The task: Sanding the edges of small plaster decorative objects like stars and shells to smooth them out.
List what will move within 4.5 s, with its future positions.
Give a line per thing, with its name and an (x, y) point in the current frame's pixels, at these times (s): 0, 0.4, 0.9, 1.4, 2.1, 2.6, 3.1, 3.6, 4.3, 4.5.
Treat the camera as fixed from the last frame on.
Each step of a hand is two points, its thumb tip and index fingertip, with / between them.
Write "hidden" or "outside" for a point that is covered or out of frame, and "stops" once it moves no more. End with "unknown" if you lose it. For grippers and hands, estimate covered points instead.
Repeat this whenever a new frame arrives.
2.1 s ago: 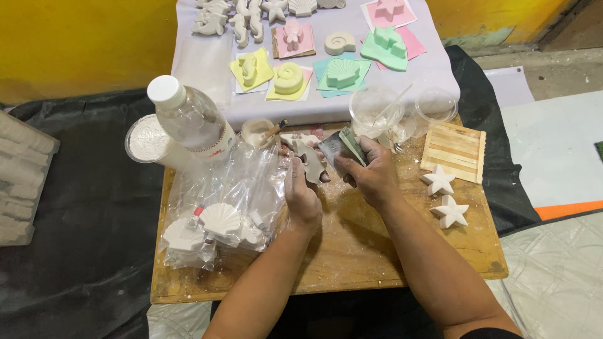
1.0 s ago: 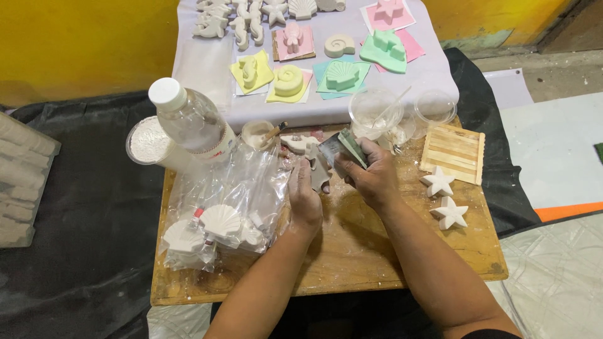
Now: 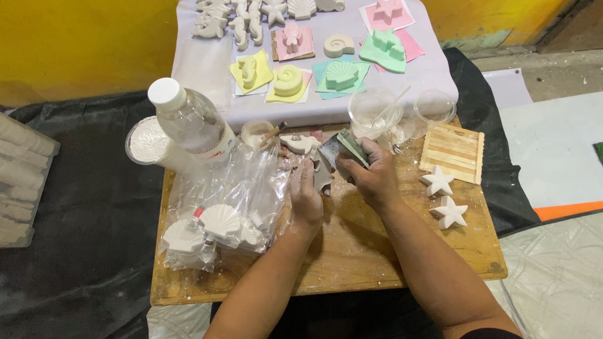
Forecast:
white plaster dolphin figure: (320, 176) (321, 175) (321, 173) (322, 172) (313, 162) (312, 165) (305, 162) (310, 158) (317, 168) (312, 167)
folded gray-green sandpaper: (343, 151) (343, 150) (347, 147) (348, 146) (350, 145) (346, 143) (346, 140) (349, 136) (341, 146) (341, 151)
left hand: (304, 160)/(321, 164) (305, 161)/(322, 165) (308, 161)/(324, 165) (308, 163)/(326, 163) (311, 165)/(312, 149) (325, 177)/(312, 147) (326, 173)/(320, 154) (327, 162)/(320, 150) (330, 168)/(303, 143) (327, 167)/(297, 144)
right hand: (336, 156)/(345, 157) (338, 156)/(347, 157) (339, 154)/(348, 157) (342, 151)/(350, 157) (346, 149)/(352, 156) (339, 152)/(349, 154) (345, 149)/(352, 155) (351, 144)/(356, 148) (336, 152)/(344, 153) (334, 156)/(343, 158)

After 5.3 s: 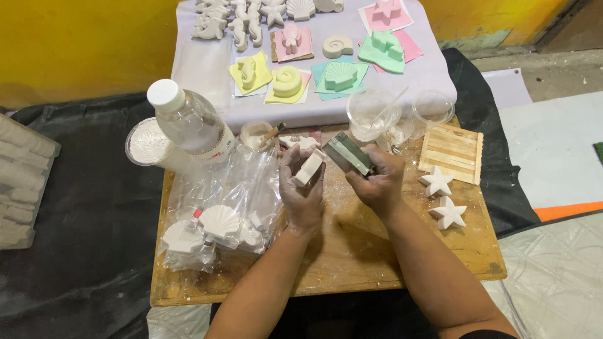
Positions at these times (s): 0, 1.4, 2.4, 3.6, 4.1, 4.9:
folded gray-green sandpaper: (347, 154) (345, 146) (335, 160) (323, 170) (324, 176) (339, 161)
left hand: (325, 168)/(298, 147) (325, 167)/(300, 148) (330, 168)/(309, 152) (330, 165)/(316, 156) stops
right hand: (342, 163)/(350, 165) (341, 156)/(348, 161) (329, 167)/(337, 167) (321, 169)/(323, 172) (322, 175)/(322, 173) (333, 164)/(333, 164)

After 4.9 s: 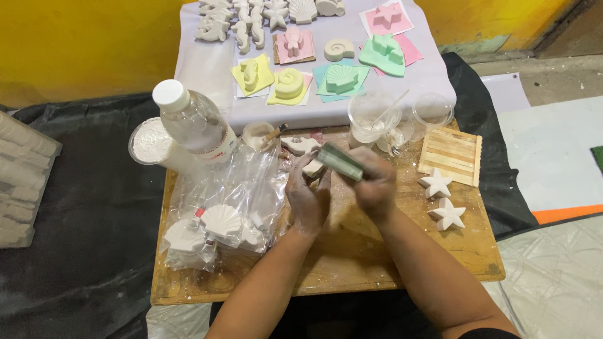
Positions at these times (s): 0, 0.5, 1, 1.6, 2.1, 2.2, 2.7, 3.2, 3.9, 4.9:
folded gray-green sandpaper: (339, 161) (339, 150) (331, 155) (341, 146) (326, 163) (326, 162) (331, 156) (325, 161) (345, 143) (341, 146)
right hand: (334, 165)/(333, 164) (333, 161)/(343, 164) (327, 167)/(339, 165) (336, 157)/(348, 159) (320, 172)/(333, 171) (324, 173)/(335, 171) (328, 168)/(339, 165) (323, 174)/(334, 170) (340, 155)/(351, 156) (341, 154)/(350, 154)

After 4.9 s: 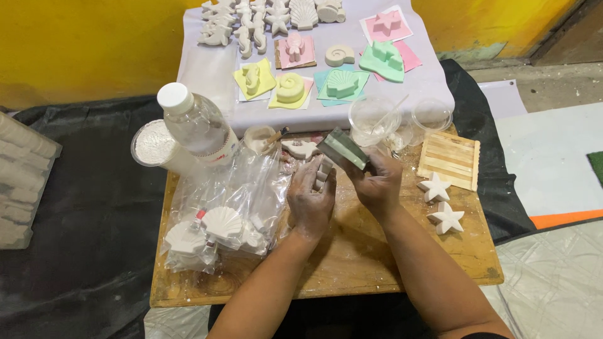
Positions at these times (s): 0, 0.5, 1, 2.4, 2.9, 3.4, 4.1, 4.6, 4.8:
folded gray-green sandpaper: (343, 151) (348, 147) (356, 138) (351, 150) (351, 168) stops
left hand: (335, 172)/(323, 158) (333, 174)/(324, 160) (333, 174)/(322, 159) (328, 169)/(314, 155) (330, 173)/(318, 155) (324, 171)/(311, 155) stops
right hand: (343, 159)/(351, 158) (346, 149)/(354, 148) (353, 147)/(360, 159) (352, 154)/(366, 128) (329, 166)/(336, 158) (347, 149)/(343, 154) (339, 152)/(337, 152) (342, 155)/(334, 153) (344, 154)/(337, 153)

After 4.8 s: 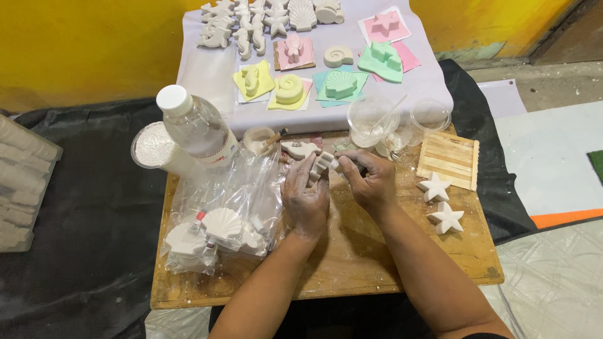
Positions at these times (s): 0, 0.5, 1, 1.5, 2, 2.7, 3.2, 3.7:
right hand: (342, 155)/(335, 154) (334, 155)/(332, 161) (339, 159)/(337, 162) (337, 161)/(335, 163) (339, 162)/(335, 163) (342, 158)/(335, 162) (329, 159)/(330, 155) (341, 150)/(340, 157)

